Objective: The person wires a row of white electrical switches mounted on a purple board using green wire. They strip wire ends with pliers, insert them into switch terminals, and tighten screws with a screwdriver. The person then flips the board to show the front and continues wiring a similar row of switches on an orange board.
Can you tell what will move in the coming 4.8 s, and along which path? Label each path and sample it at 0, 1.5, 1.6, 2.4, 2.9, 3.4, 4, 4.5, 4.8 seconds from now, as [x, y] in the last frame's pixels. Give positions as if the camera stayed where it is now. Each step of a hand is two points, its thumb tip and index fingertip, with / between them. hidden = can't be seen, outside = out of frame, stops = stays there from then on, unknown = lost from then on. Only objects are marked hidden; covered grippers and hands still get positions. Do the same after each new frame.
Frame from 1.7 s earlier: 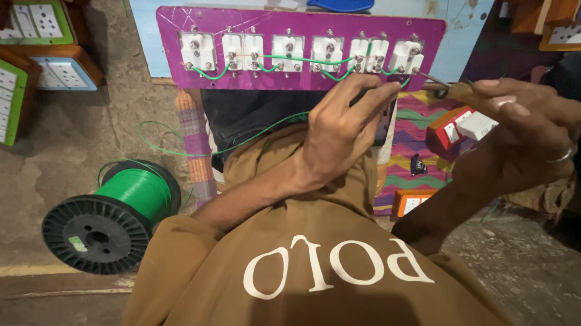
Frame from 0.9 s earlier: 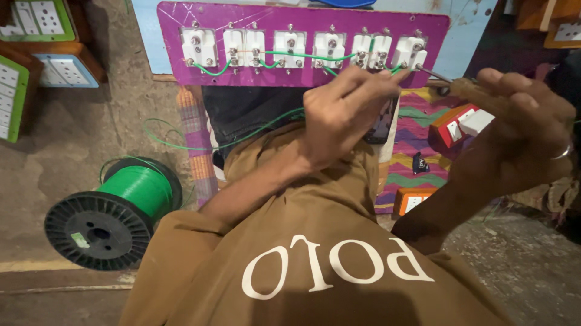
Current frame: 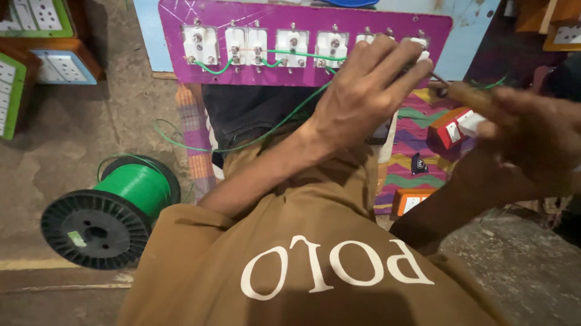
screwdriver with amber handle: [467, 94] outside stops
blue-handled wire stripper pliers: [350, 3] hidden hidden [343, 117] [346, 134] [371, 142] [453, 123] [424, 115] [465, 71]
green wire: [268, 132] [238, 145] [234, 160] [205, 118] [209, 166] [228, 138] [242, 143] [242, 125] [238, 133]
left hand: [396, 81]/[423, 58] [380, 124]/[387, 94] [352, 131]/[346, 107] [323, 88]/[313, 78] [322, 112]/[323, 94] [348, 127]/[319, 130] [418, 99]/[434, 71] [422, 111]/[409, 68] [414, 143]/[377, 92]

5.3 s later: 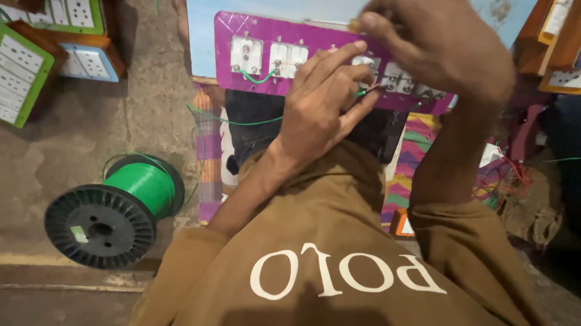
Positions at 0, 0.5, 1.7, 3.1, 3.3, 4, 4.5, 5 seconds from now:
screwdriver with amber handle: [356, 25] [420, 76] [425, 121] [408, 121] [407, 120] [406, 117] [405, 112] [446, 101]
blue-handled wire stripper pliers: [465, 74] [434, 31] stops
green wire: [250, 123] [247, 123] [250, 120] [244, 141] [247, 135] [258, 116] [263, 95] [264, 96]
left hand: [373, 92]/[362, 82] [375, 90]/[368, 74] [382, 86]/[362, 82] [335, 113]/[354, 92] [336, 113]/[361, 83] [353, 100]/[362, 78] [347, 93]/[368, 68] [384, 94]/[378, 71]
right hand: [371, 30]/[370, 28] [458, 73]/[506, 39] [394, 100]/[408, 98] [380, 90]/[391, 82] [379, 89]/[391, 83] [383, 86]/[393, 81] [381, 90]/[388, 81] [456, 108]/[526, 85]

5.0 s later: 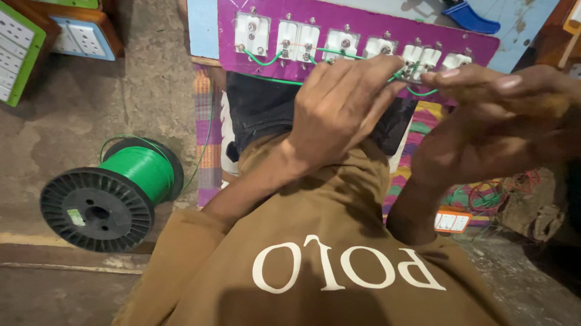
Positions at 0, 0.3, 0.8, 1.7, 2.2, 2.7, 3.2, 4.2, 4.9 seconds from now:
screwdriver with amber handle: [472, 92] [451, 90] [411, 90] [399, 102] [404, 6] [376, 8] stops
blue-handled wire stripper pliers: [464, 14] [464, 14] [464, 14] [464, 14] [490, 6] outside [343, 116] [366, 129] [410, 105]
green wire: [268, 80] [268, 79] [267, 78] [265, 72] [260, 92] [273, 65] [270, 89] [246, 103] [257, 85]
left hand: [398, 82]/[395, 56] [388, 77]/[386, 55] [370, 84]/[399, 43] [370, 74]/[392, 33] [364, 93]/[373, 76] [312, 79]/[307, 58] [330, 79]/[313, 72] [336, 127]/[334, 112] [360, 93]/[375, 74]
right hand: [477, 100]/[562, 77] [470, 86]/[484, 69] [468, 100]/[465, 84] [422, 108]/[446, 96] [431, 47]/[445, 3] [481, 31]/outside [340, 131]/[344, 101] [354, 136]/[374, 113] [401, 116]/[428, 88]

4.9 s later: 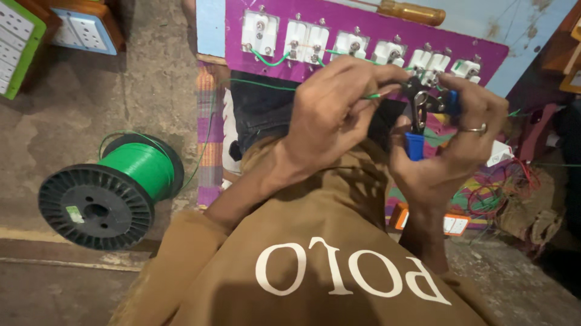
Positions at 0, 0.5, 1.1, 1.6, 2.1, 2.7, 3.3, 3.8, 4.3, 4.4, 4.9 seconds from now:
screwdriver with amber handle: [394, 9] [394, 9] [394, 9] [510, 14] [396, 64] [419, 91] [408, 104] [402, 111] [395, 113] [395, 112] [397, 104]
blue-handled wire stripper pliers: [422, 110] [431, 119] [497, 66] outside stops
green wire: [265, 84] [270, 86] [250, 82] [245, 70] [244, 71] [249, 72] [241, 73] [236, 85] stops
left hand: [371, 96]/[389, 78] [415, 114]/[398, 77] [398, 118]/[348, 88] [363, 69]/[348, 47] [365, 70]/[353, 55] [361, 76]/[354, 58] [364, 72]/[351, 52] [308, 93]/[301, 86] [331, 82]/[331, 66] stops
right hand: [410, 120]/[440, 93] [416, 119]/[433, 95] [481, 52]/[516, 16] [496, 26]/[511, 4] [430, 58]/[481, 45] [393, 107]/[466, 89] [408, 90]/[448, 63] [374, 66]/[389, 64] [369, 78]/[377, 73] [368, 77]/[377, 74] [367, 73]/[374, 67]

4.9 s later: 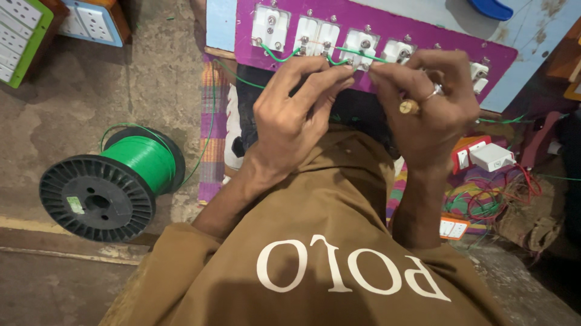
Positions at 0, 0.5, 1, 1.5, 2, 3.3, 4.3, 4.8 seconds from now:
screwdriver with amber handle: [408, 107] [413, 108] [410, 103] [406, 103] [492, 65] [401, 95] hidden hidden
green wire: [247, 81] [251, 83] [250, 111] [252, 106] [257, 98] [254, 100] [252, 79] [231, 42]
left hand: [346, 80]/[345, 65] [336, 91]/[355, 66] [337, 93]/[364, 54] [342, 76]/[359, 51] [363, 76]/[367, 47] [364, 84]/[383, 56] [328, 107]/[342, 82] [276, 63]/[278, 36]
right hand: [378, 75]/[385, 69] [380, 70]/[393, 65] [383, 72]/[394, 66] [380, 72]/[388, 65] [441, 67]/[478, 19] [430, 95]/[427, 102] [424, 117]/[464, 103] outside

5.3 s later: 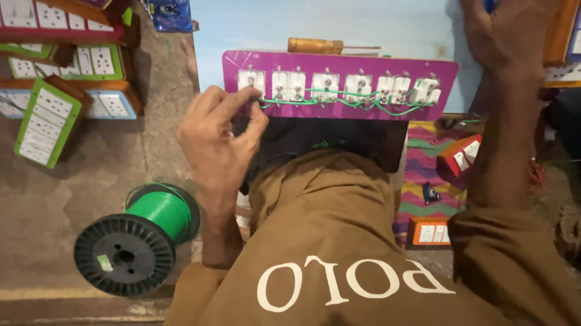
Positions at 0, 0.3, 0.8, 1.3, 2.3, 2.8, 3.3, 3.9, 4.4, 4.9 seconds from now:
screwdriver with amber handle: [330, 46] [330, 46] [330, 46] [330, 46] [330, 46] [330, 46] [330, 46] [328, 33] [305, 92] [323, 122]
blue-handled wire stripper pliers: [489, 106] [541, 133] [307, 149] [320, 164] [382, 147] [409, 144] [455, 137] [367, 13] stops
green wire: [271, 101] [300, 101] [275, 129] [303, 146] [294, 151] [253, 176] [266, 166] [280, 111] [278, 105] [277, 110]
purple switch board: [340, 86] [372, 83] stops
left hand: [257, 106]/[257, 89] [284, 110]/[284, 93] [285, 122]/[279, 111] [307, 150]/[303, 138] [323, 133]/[308, 135] [369, 125]/[359, 108] [395, 144]/[350, 130] [308, 98]/[276, 105] [298, 97]/[279, 91] [296, 104]/[288, 99]

